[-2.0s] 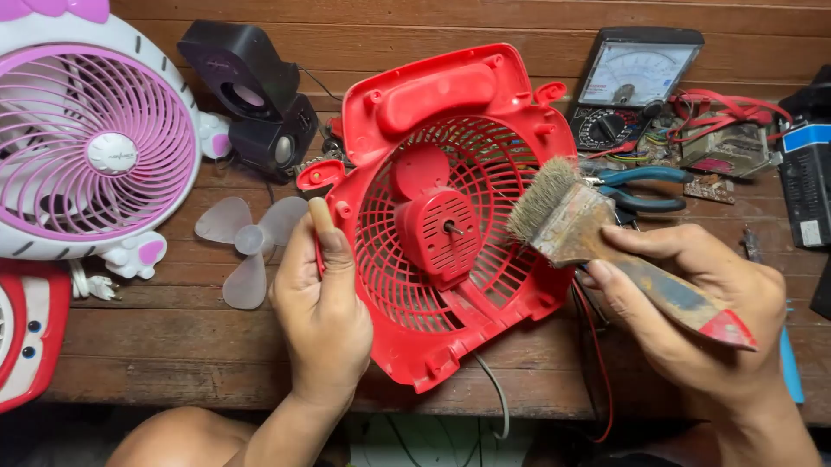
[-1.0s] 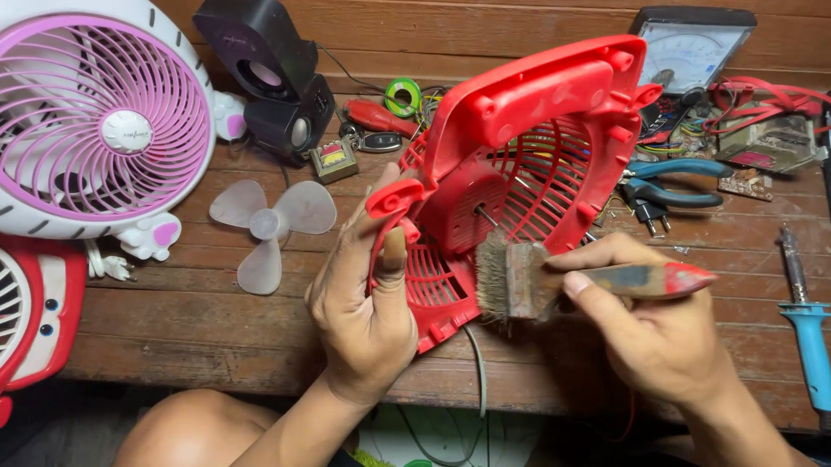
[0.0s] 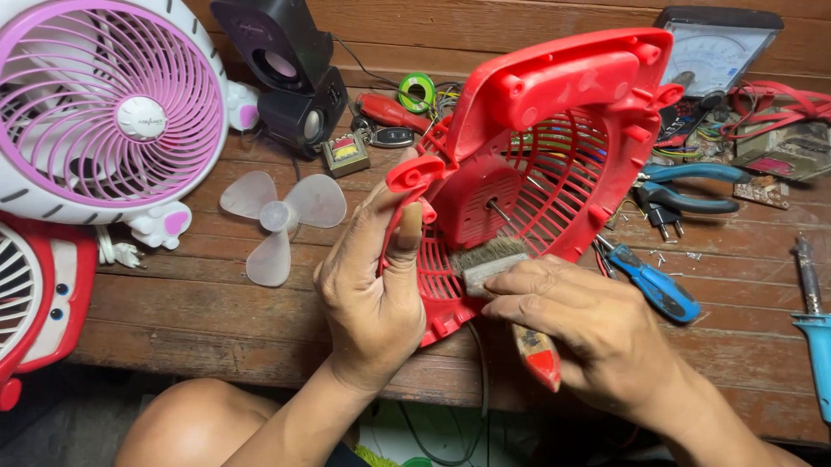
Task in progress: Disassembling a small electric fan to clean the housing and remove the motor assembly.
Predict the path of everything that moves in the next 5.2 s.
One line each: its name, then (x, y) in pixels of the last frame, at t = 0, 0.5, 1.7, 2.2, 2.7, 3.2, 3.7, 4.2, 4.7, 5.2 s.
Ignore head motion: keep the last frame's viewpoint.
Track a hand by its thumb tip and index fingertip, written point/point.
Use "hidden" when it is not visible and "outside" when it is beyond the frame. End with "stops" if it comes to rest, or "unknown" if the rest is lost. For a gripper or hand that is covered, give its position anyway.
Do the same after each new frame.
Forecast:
red fan housing with motor: (514, 192) (514, 194) (520, 194) (517, 199) (517, 193) (487, 185) (462, 163) (467, 164) (487, 175) (470, 182)
paintbrush with red-tipped handle: (515, 305) (518, 308) (567, 298) (593, 250) (577, 268) (575, 323) (666, 256) (772, 232) (729, 224) (747, 226)
left hand: (409, 215)/(418, 190) (415, 217)/(427, 185) (408, 212)/(417, 196) (412, 219)/(419, 193) (403, 216)/(403, 197) (364, 197)/(375, 190) (329, 174)/(351, 221) (332, 172)/(354, 214) (364, 186)/(381, 197) (362, 185)/(362, 169)
right hand: (519, 348)/(492, 314) (542, 383)/(493, 310) (563, 318)/(547, 298) (615, 253)/(584, 246) (578, 287)/(566, 265) (566, 337)/(563, 320) (650, 248)/(664, 239) (753, 222)/(797, 212) (713, 217)/(723, 215) (735, 224)/(751, 209)

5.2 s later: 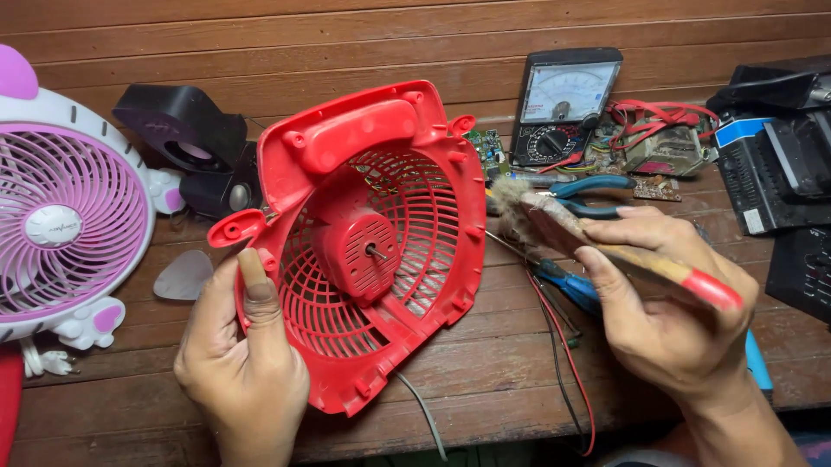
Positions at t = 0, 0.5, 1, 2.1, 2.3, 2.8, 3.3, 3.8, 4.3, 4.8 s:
red fan housing with motor: (364, 244) (365, 244) (363, 249) (377, 243) (364, 247) (340, 264) (323, 261) (327, 266) stops
paintbrush with red-tipped handle: (597, 246) (523, 262) (562, 219) (528, 266) (558, 240) (521, 266) (495, 303) (547, 286) (493, 335) (408, 341)
left hand: (254, 269)/(258, 251) (260, 264)/(271, 253) (261, 260)/(273, 249) (249, 243)/(284, 252) (237, 243)/(249, 251) (249, 272)/(262, 252) (244, 262)/(257, 238) (246, 265)/(255, 244) (250, 268)/(266, 247) (252, 270)/(265, 247)
right hand: (589, 246)/(596, 232) (520, 281)/(519, 269) (560, 229)/(545, 220) (535, 270)/(511, 255) (556, 244)/(551, 237) (515, 277)/(512, 262) (499, 319)/(483, 303) (546, 291)/(536, 282) (506, 346)/(481, 333) (417, 345)/(392, 340)

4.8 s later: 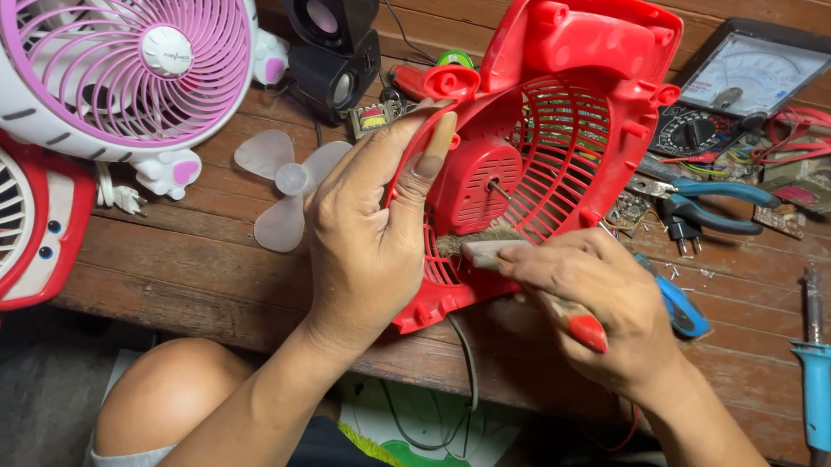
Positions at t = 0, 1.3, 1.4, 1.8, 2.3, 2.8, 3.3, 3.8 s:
red fan housing with motor: (513, 171) (473, 160) (483, 160) (483, 160) (490, 162) (520, 189) (530, 206) (533, 205)
paintbrush with red-tipped handle: (526, 279) (497, 381) (501, 373) (527, 361) (502, 378) (786, 274) (755, 288) (642, 288)
left hand: (440, 144)/(452, 125) (364, 128)/(376, 87) (376, 131)/(390, 101) (384, 133)/(394, 100) (392, 138)/(405, 116) (382, 138)/(410, 122) (418, 155)/(443, 156) (459, 208)/(458, 223)
right hand: (538, 286)/(507, 273) (504, 435)/(490, 395) (521, 428)/(488, 376) (535, 425)/(512, 375) (515, 438)/(481, 400) outside (766, 314)/(793, 309) (604, 312)/(635, 305)

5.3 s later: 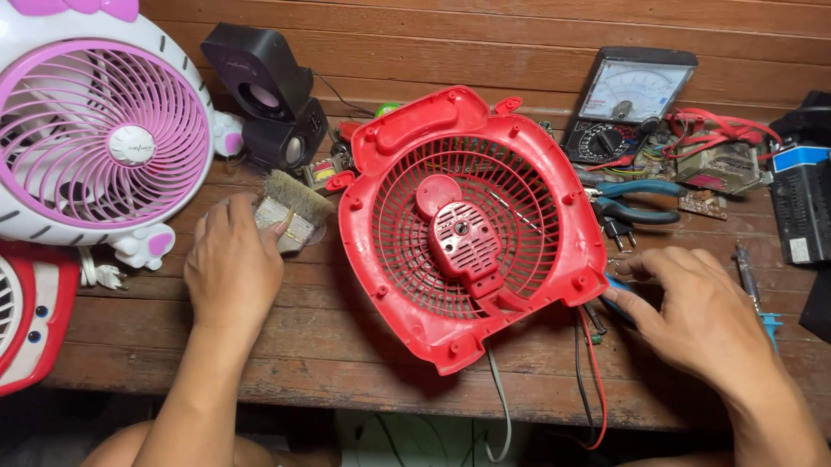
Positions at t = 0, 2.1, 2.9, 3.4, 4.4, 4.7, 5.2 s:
red fan housing with motor: (464, 227) (497, 264) (497, 262) stops
blue-handled screwdriver: (615, 296) (757, 268) (656, 209) (636, 207) (643, 230) (643, 199) (648, 194)
left hand: (268, 235)/(250, 211) (385, 224)/(400, 218) (389, 230)/(398, 203) (389, 225)/(407, 209) (384, 215)/(409, 215) (387, 221)/(408, 210) (387, 217)/(409, 218)
right hand: (609, 298)/(621, 274) outside/(811, 251) (715, 226)/(734, 150) (672, 218)/(697, 146) (720, 228)/(681, 184) (764, 160)/(694, 144) (784, 154)/(714, 127)

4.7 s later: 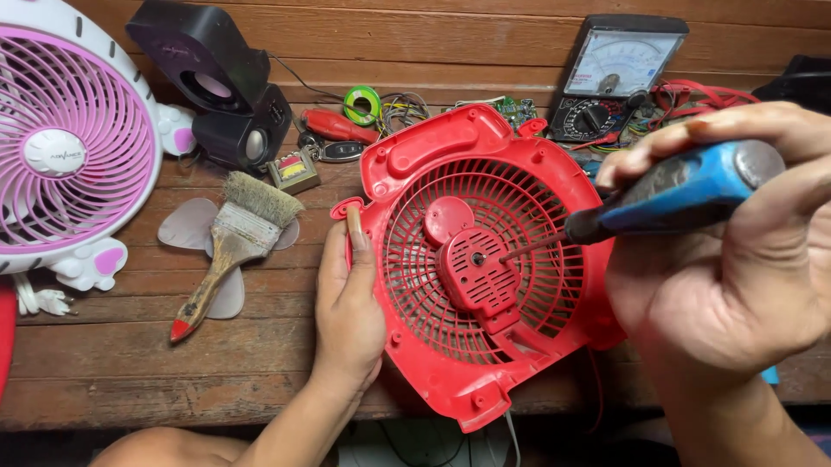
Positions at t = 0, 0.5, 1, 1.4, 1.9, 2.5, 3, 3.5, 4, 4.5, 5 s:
blue-handled screwdriver: (649, 205) (659, 200) (657, 216) (653, 239) (648, 230) (648, 228) (645, 231) (650, 246) (642, 244) (703, 233) (712, 237)
left hand: (357, 230)/(380, 214) (357, 226)/(382, 224) (360, 226)/(382, 231) (358, 229)/(382, 220) (358, 227)/(384, 223) (362, 229)/(383, 222) (360, 227)/(383, 224) (358, 225)/(383, 225) (359, 224)/(384, 226) (359, 232)/(366, 202) (347, 283)/(342, 246)
right hand: (821, 173)/(710, 141) outside/(734, 119) (817, 196)/(709, 154) (739, 254)/(734, 186) (721, 255)/(724, 187) (788, 252)/(716, 186) (734, 232)/(737, 184) (737, 255)/(728, 200) (729, 265)/(714, 189) unknown

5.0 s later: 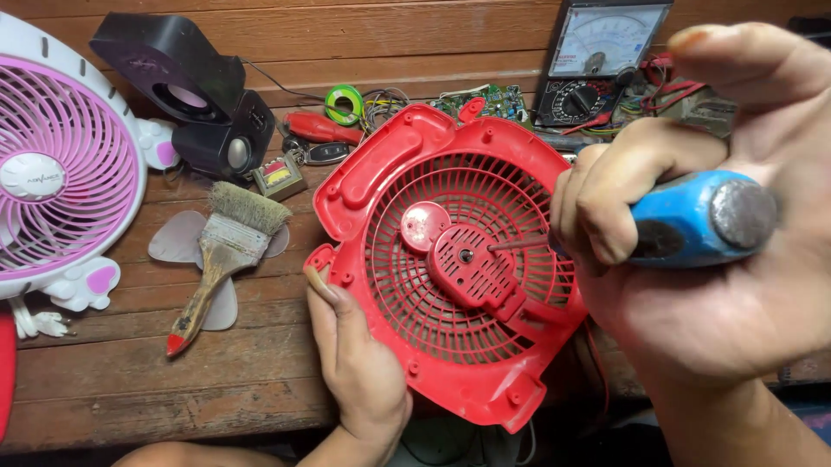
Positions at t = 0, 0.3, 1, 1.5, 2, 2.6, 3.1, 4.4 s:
blue-handled screwdriver: (649, 227) (611, 164) (639, 209) (636, 205) (642, 180) (634, 176) (677, 201) (554, 244)
left hand: (321, 290)/(318, 252) (340, 313)/(313, 283) (328, 303)/(317, 270) (333, 304)/(332, 269) (335, 308)/(332, 272) (333, 302)/(342, 269) (343, 299)/(353, 283) (358, 301)/(358, 293)
right hand: (826, 153)/(643, 75) (765, 119)/(674, 82) (776, 190)/(672, 65) (727, 156)/(679, 41) (766, 134)/(685, 10) (728, 143)/(687, 34) (826, 192)/(738, 111) (664, 253)/(633, 166)

